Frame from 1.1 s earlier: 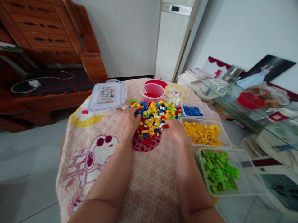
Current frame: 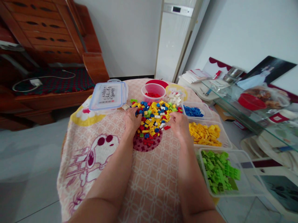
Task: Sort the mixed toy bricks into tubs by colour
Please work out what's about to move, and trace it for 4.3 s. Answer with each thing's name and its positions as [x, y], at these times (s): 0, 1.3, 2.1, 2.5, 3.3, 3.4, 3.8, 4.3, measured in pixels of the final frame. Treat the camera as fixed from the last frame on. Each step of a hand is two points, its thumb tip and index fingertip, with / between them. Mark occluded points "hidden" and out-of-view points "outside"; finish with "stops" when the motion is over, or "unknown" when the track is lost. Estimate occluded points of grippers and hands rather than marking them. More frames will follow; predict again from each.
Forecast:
right hand: [172, 118]/[168, 116] [167, 123]/[163, 122] [167, 123]/[166, 123] [179, 119]/[176, 118] [170, 118]/[167, 120] [167, 120]/[164, 120] [165, 122]/[162, 122] [166, 124]/[162, 123]

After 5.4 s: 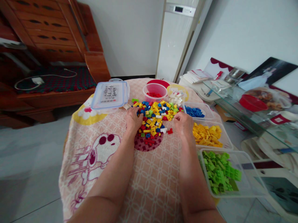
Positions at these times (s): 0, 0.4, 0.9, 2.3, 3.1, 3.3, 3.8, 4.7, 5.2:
right hand: [176, 119]/[173, 119] [188, 119]/[185, 119] [162, 121]/[160, 119] [173, 119]/[169, 116] [171, 121]/[166, 120] [177, 117]/[173, 116] [185, 118]/[182, 117] [170, 124]/[166, 123] [171, 120]/[168, 115]

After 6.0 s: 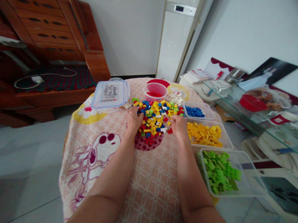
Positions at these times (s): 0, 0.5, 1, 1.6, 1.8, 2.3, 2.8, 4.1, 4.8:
right hand: [173, 121]/[169, 120] [168, 123]/[167, 122] [182, 118]/[180, 116] [175, 116]/[172, 114] [170, 120]/[168, 120] [169, 122]/[167, 120] [171, 118]/[169, 121] [186, 116]/[184, 116] [168, 120]/[167, 120]

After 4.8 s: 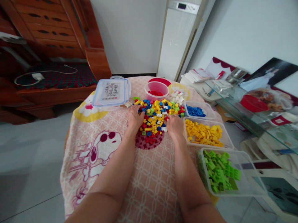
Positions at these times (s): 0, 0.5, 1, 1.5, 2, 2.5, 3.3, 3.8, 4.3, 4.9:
right hand: [169, 119]/[167, 119] [169, 119]/[167, 119] [185, 115]/[184, 114] [166, 118]/[163, 119] [161, 121]/[159, 121] [162, 121]/[160, 120] [166, 121]/[165, 117] [168, 117]/[166, 117] [193, 114]/[189, 115] [170, 117]/[165, 116]

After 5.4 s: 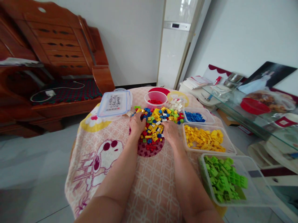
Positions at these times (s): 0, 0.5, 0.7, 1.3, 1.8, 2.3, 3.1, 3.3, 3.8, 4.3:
right hand: [166, 126]/[161, 125] [166, 126]/[163, 127] [168, 125]/[164, 127] [195, 122]/[191, 121] [162, 126]/[160, 127] [162, 127]/[160, 129] [183, 122]/[180, 119] [170, 124]/[166, 124] [164, 128]/[161, 130] [165, 126]/[162, 128]

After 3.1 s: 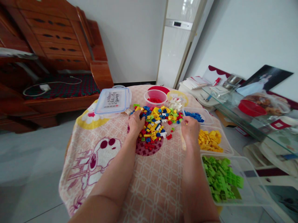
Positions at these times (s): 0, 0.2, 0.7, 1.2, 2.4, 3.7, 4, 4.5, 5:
right hand: [182, 121]/[180, 119] [169, 123]/[166, 124] [163, 127]/[160, 129] [164, 126]/[161, 127] [187, 125]/[184, 123] [161, 129]/[160, 130] [162, 129]/[160, 131] [170, 123]/[167, 124] [191, 123]/[189, 121]

